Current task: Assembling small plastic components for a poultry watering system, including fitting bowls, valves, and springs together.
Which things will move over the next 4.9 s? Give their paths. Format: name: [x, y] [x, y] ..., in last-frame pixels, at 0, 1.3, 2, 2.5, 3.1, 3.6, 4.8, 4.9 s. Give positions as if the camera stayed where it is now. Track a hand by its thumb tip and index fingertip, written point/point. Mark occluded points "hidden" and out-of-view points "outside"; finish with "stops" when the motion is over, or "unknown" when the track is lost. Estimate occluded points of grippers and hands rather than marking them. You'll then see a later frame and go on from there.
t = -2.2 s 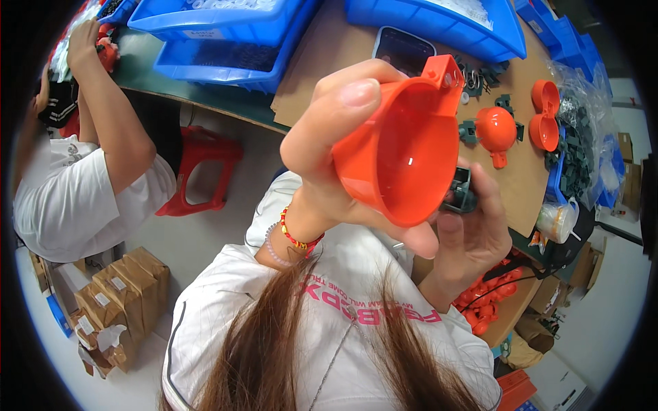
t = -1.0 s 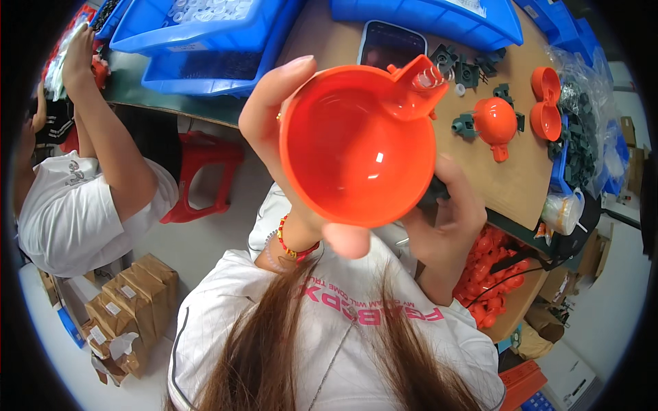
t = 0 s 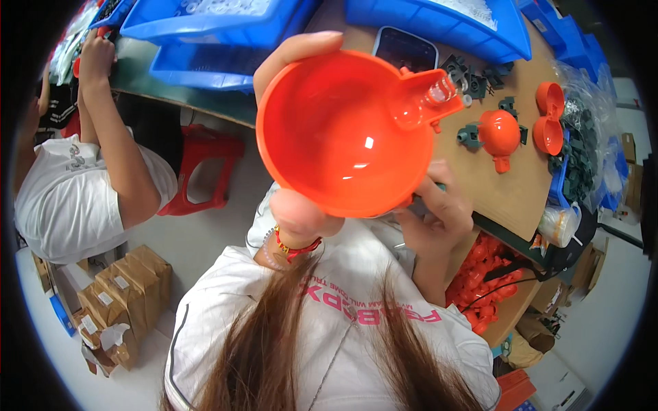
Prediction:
orange drinker bowl: [347, 134] [369, 157] [402, 196] [392, 191] [391, 157] [65, 77] [165, 101] [143, 120]
orange bowl with green valve: hidden hidden hidden hidden hidden [115, 79] [237, 128] [213, 137]
green valve body: [430, 200] [483, 168] [463, 190] [452, 197] [452, 200] [114, 4] [238, 64] [203, 81]
left hand: [312, 236]/[318, 38] [348, 232]/[375, 74] [416, 308]/[442, 135] [410, 241]/[417, 121] [427, 221]/[401, 108] unknown
right hand: [385, 204]/[400, 171] [478, 187]/[497, 161] [445, 209]/[472, 163] [413, 205]/[442, 161] [405, 197]/[428, 162] [515, 158]/[509, 125] outside outside

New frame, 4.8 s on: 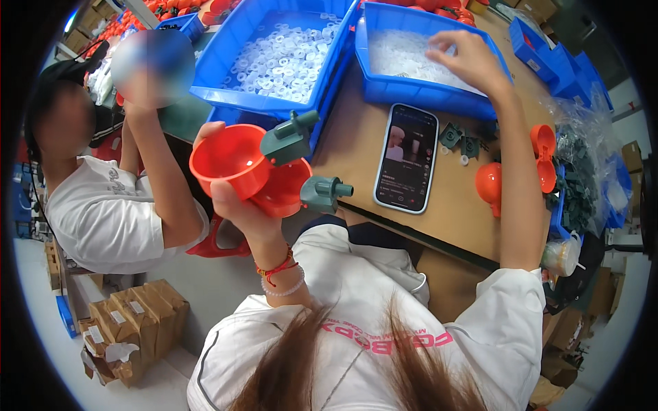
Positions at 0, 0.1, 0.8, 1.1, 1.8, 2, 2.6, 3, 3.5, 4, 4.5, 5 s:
orange drinker bowl: [231, 160] [212, 172] [242, 164] [257, 168] [285, 168] [283, 168] [302, 161] [325, 153] [328, 153] stops
orange bowl with green valve: [286, 188] [267, 193] [296, 196] [310, 203] [334, 207] [332, 207] [339, 203] [351, 194] stops
green valve body: [287, 141] [261, 150] [299, 155] [319, 161] [349, 167] [348, 166] [362, 169] [376, 165] [376, 167] [375, 165] [372, 162] [375, 159]
translucent white washer: hidden hidden [461, 161] [447, 188] [429, 197] [430, 202] [446, 189] hidden hidden hidden hidden [452, 192]
left hand: [194, 183]/[210, 128] [179, 195]/[196, 137] [216, 183]/[231, 127] [221, 188]/[243, 127] [263, 196]/[268, 120] [260, 193]/[268, 122] [275, 182]/[294, 121] [297, 153]/[322, 116] [298, 161]/[326, 119] [301, 162]/[328, 118] [298, 157]/[319, 115] [304, 155]/[326, 114]
right hand: [431, 53]/[437, 51] [436, 60]/[436, 56] [470, 167]/[467, 156] [449, 196]/[451, 186] [435, 198]/[438, 197] [437, 206]/[440, 202] [448, 194]/[453, 193] [449, 197]/[455, 197] [453, 212]/[458, 213] [457, 229]/[460, 230] [461, 185]/[466, 184] [457, 198]/[461, 197]

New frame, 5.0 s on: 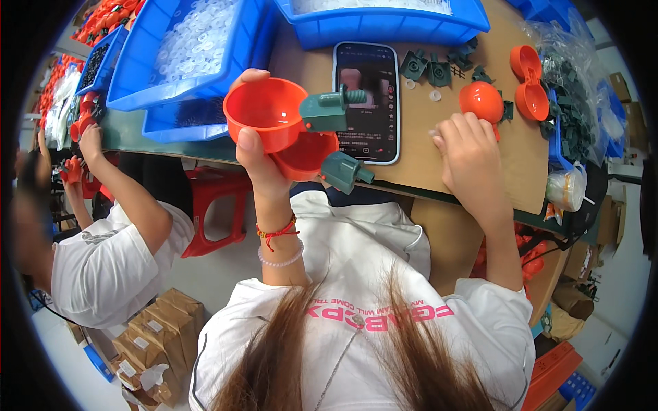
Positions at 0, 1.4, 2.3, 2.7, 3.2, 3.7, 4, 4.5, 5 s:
orange drinker bowl: [266, 113] [268, 144] [258, 163] [299, 176] [304, 190] [276, 190] [285, 201] [286, 206] [243, 225]
orange bowl with green valve: [306, 155] [319, 184] [310, 203] [334, 224] [332, 241] [306, 241] [313, 249] [320, 253] [280, 268]
green valve body: [326, 111] [343, 128] [338, 151] [379, 183] [381, 208] [350, 213] [361, 218] [363, 211] [313, 223]
translucent white washer: [433, 133] [396, 180] [372, 212] [388, 243] [383, 269] [355, 272] [361, 271] [360, 263] [313, 274]
translucent white washer: hidden [435, 140] [446, 137] [430, 186] [419, 212] [381, 217] [392, 219] [396, 207] [348, 215]
left hand: [233, 130]/[259, 74] [248, 176]/[254, 97] [255, 206]/[242, 105] [303, 232]/[292, 110] [302, 253]/[311, 130] [257, 243]/[268, 133] [289, 274]/[292, 139] [312, 284]/[285, 145] [278, 300]/[245, 169]
right hand: [440, 139]/[445, 137] [384, 194]/[395, 171] [445, 146]/[446, 132] [410, 203]/[433, 169] [395, 235]/[411, 194] [375, 238]/[397, 189] [377, 232]/[394, 206] [387, 218]/[403, 193] [348, 228]/[353, 204]

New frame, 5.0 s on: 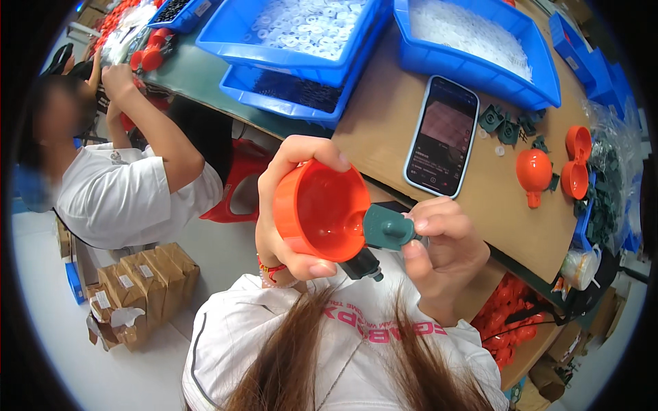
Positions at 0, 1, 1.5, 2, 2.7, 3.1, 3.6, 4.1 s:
green valve body: hidden hidden hidden [610, 214] [468, 213] [447, 218] [445, 210] [423, 225]
translucent white washer: [500, 150] [500, 150] [500, 150] [500, 150] [500, 150] [497, 151] [496, 157] [493, 167]
left hand: [333, 287]/[336, 158] [192, 41]/[182, 48] [148, 84]/[146, 82] [121, 135]/[119, 122] [460, 206]/[472, 196] [441, 200]/[443, 183] [432, 192]/[436, 177] [416, 165]/[429, 198]
right hand: [404, 242]/[419, 222] [502, 246]/[510, 240] [592, 228]/[601, 206] [604, 221]/[613, 204] [471, 220]/[493, 210] [500, 158]/[502, 151] [503, 164]/[505, 161] [499, 176]/[502, 175]

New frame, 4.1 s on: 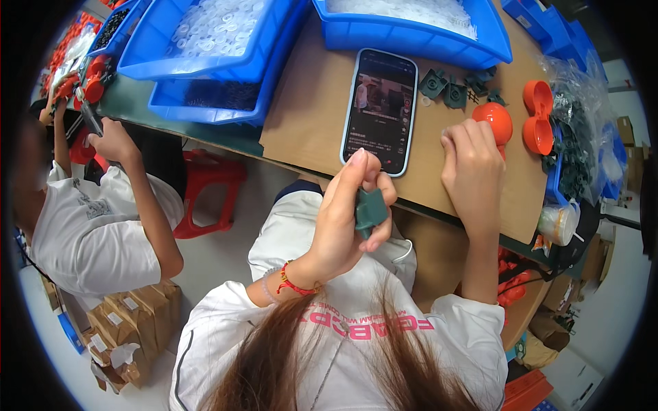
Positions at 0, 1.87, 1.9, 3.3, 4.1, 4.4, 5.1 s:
green valve body: [370, 211] [399, 222] [399, 222] [369, 185] [373, 197] [378, 200] [373, 194]
green valve body: [455, 95] [455, 95] [455, 95] [419, 181] [420, 198] [422, 203] [415, 200]
translucent white washer: [445, 135] [396, 221] [396, 221] [362, 176] [372, 184] [378, 189] [375, 181]
translucent white washer: hidden [454, 159] [454, 159] [454, 159] [457, 179] [457, 202] [427, 205]
left hand: [351, 147]/[372, 180] [386, 191]/[376, 214] [387, 194]/[375, 216] [409, 186]/[420, 159] [413, 203]/[416, 194] [418, 210]/[418, 206] [414, 203]/[417, 200]
right hand: [453, 143]/[456, 142] [387, 234]/[399, 204] [385, 238]/[396, 204] [394, 208]/[403, 196] [454, 181]/[458, 170] [449, 219]/[452, 192] [407, 228]/[412, 190]

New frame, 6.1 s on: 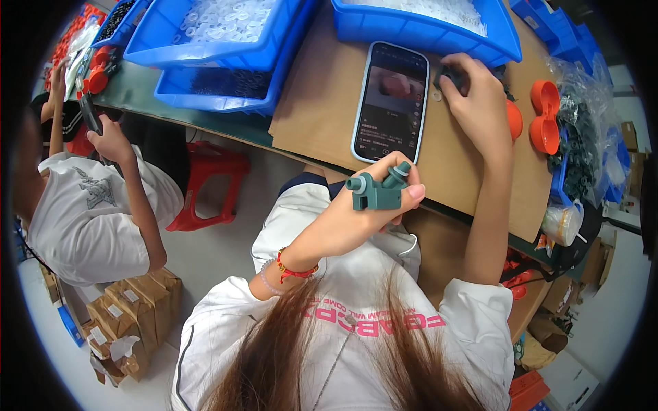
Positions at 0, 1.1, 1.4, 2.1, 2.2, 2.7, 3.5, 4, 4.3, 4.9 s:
green valve body: [368, 192] [509, 193] [497, 146] stops
green valve body: [396, 180] [474, 114] stops
green valve body: [452, 78] [381, 166] [373, 177] [396, 185] [398, 188] [401, 204] [426, 162] [439, 137] stops
green valve body: [506, 93] [506, 93] [506, 93] [506, 93] [506, 93] [506, 93] [507, 92] [392, 183] [387, 190] [365, 172]
translucent white washer: [437, 96] [437, 96] [437, 96] [417, 185] [420, 185] [415, 201] hidden hidden hidden hidden
left hand: [426, 189]/[411, 193] [367, 131]/[391, 139] [360, 139]/[380, 144] [387, 157]/[402, 148] [388, 163]/[405, 150] [388, 176]/[407, 159] [459, 153]/[474, 126] [428, 181]/[416, 137] [413, 198]/[386, 166] [375, 169]/[377, 169]
right hand: [448, 76]/[452, 58] [506, 186]/[520, 182] [494, 148]/[504, 137] [417, 191]/[422, 173] [414, 193]/[420, 175] [404, 212]/[410, 182] [509, 86]/[513, 87] [438, 145]/[429, 144] [444, 18]/[448, 18] outside

